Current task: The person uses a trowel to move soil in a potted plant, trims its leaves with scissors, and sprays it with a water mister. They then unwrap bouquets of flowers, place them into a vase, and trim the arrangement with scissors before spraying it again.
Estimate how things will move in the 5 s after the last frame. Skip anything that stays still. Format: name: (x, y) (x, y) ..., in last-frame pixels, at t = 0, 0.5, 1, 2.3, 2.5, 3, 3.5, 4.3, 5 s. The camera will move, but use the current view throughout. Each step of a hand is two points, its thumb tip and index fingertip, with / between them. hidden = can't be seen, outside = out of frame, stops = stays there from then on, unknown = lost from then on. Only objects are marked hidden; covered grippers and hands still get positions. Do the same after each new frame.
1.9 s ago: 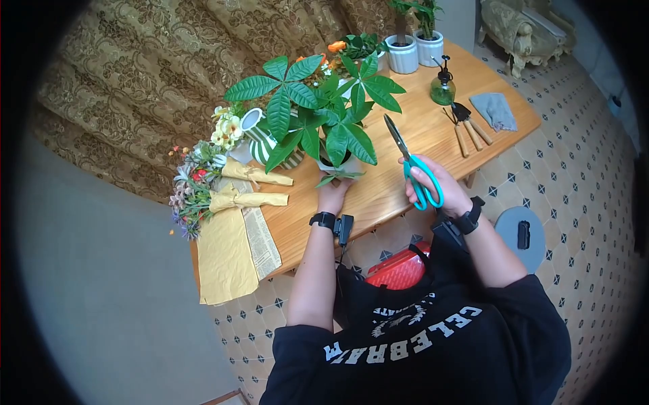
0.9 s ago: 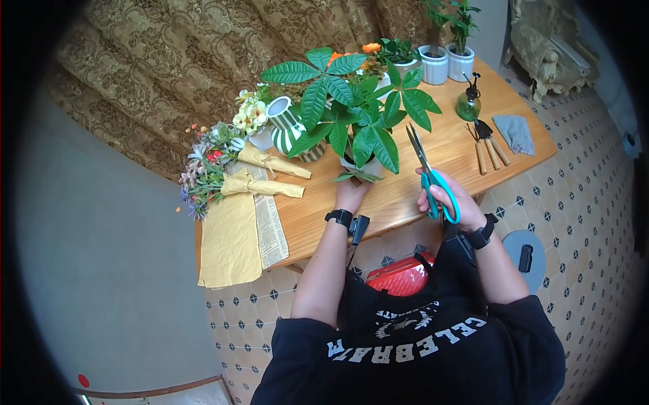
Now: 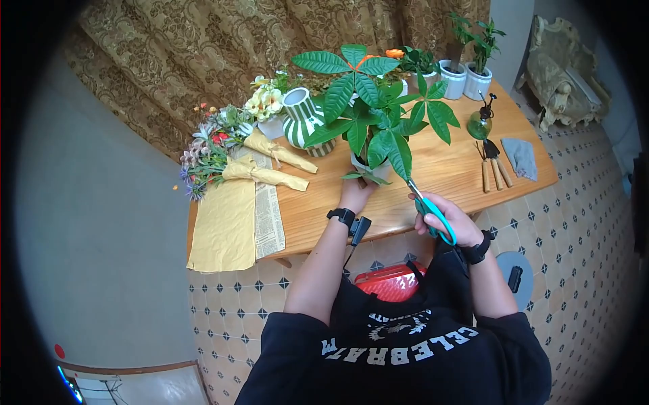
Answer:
teal-handled scissors: (424, 205) (424, 202) (426, 200) (432, 185) (434, 184) (437, 184) (430, 189) (424, 207) (410, 202)
right hand: (424, 217)/(412, 198) (423, 213)/(413, 199) (426, 211)/(416, 197) (436, 195)/(422, 184) (436, 193)/(424, 184) (433, 201)/(427, 183) (427, 207)/(421, 193) (421, 225)/(413, 201) (408, 223)/(402, 199)

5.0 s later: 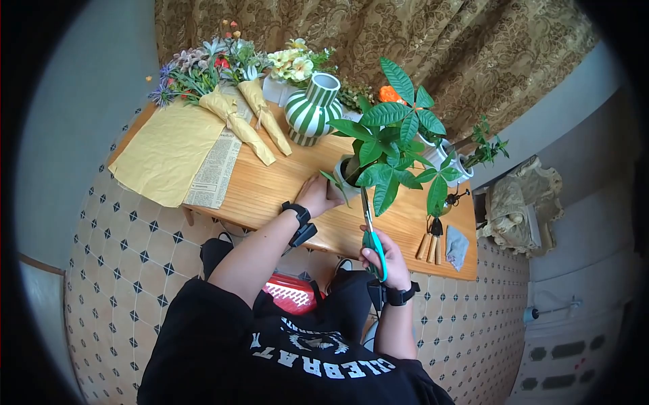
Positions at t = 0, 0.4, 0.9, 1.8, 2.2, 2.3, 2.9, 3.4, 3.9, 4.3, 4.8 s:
money tree in white pot: (377, 149) (376, 148) (377, 150) (376, 151) (376, 152) (376, 152) (363, 152) stops
teal-handled scissors: (371, 235) (376, 235) (391, 231) (397, 230) (399, 229) (396, 229) (392, 244) (400, 236) (416, 223) stops
left hand: (341, 202)/(331, 175) (340, 202)/(329, 180) (340, 202)/(330, 177) (340, 200)/(332, 174) (340, 200)/(333, 181) (340, 199)/(334, 181) (339, 201)/(335, 181) (339, 201)/(333, 190) stops
right hand: (361, 251)/(363, 228) (366, 248)/(367, 227) (385, 241)/(382, 225) (393, 237)/(388, 225) (390, 238)/(390, 223) (385, 240)/(388, 223) (380, 249)/(390, 240) (397, 245)/(404, 238) (413, 233)/(422, 227) (411, 236)/(418, 228) (410, 235)/(415, 232)

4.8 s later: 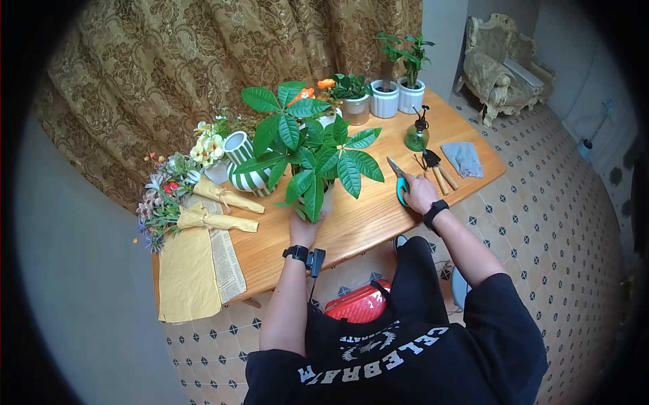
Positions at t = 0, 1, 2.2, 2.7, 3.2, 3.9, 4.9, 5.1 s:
green glass water mister: (417, 134) (417, 134) (417, 134) (417, 134) (417, 134) (416, 135) (394, 136) (373, 178)
right hand: (406, 188)/(409, 182) (403, 209)/(414, 188) (404, 209)/(415, 189) (404, 210)/(416, 188) (427, 171)/(432, 160) (426, 101)/(423, 116) (403, 105)/(391, 120) (396, 137)/(381, 152)

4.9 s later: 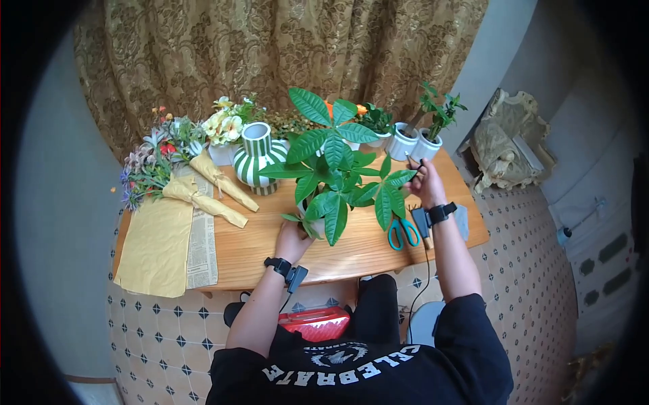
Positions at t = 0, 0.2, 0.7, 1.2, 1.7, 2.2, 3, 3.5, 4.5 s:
green glass water mister: (406, 182) (376, 215) (370, 233) (369, 234) (370, 236) (349, 276) (331, 289) (330, 274) (309, 268)
right hand: (426, 158)/(409, 167) (412, 186)/(393, 194) (393, 209)/(376, 218) (393, 209)/(376, 218) (393, 215)/(378, 221) (404, 262)/(368, 264) (401, 282)/(355, 286) (387, 273)/(359, 277) (339, 267)/(318, 269)

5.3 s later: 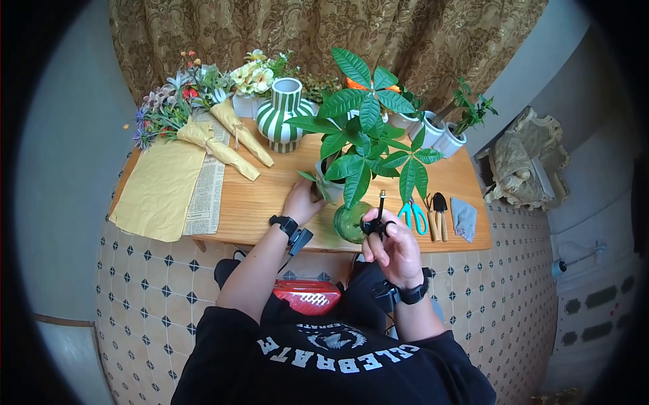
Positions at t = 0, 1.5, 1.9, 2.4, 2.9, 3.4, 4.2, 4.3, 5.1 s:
green glass water mister: (360, 224) (409, 229) (379, 243) (337, 250) (322, 237) (327, 237) (371, 245) (388, 241) (402, 233)
right hand: (395, 225)/(365, 219) (460, 229)/(429, 220) (419, 244)/(396, 240) (394, 267)/(361, 258) (391, 244)/(356, 243) (386, 242)/(347, 239) (400, 248)/(383, 235) (421, 245)/(404, 230) (446, 242)/(423, 225)

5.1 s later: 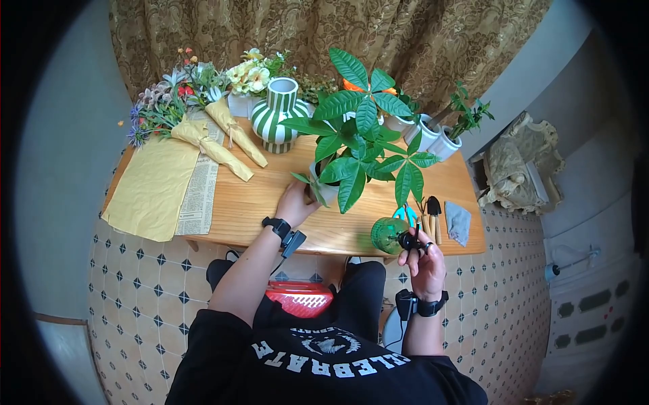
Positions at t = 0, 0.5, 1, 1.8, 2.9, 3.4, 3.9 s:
green glass water mister: (396, 237) (380, 243) (378, 244) (388, 236) (378, 242) (389, 235) (388, 237)
right hand: (440, 247)/(417, 229) (420, 257)/(399, 237) (414, 260)/(393, 238) (430, 247)/(406, 229) (417, 252)/(394, 235) (434, 250)/(408, 229) (432, 248)/(410, 229)

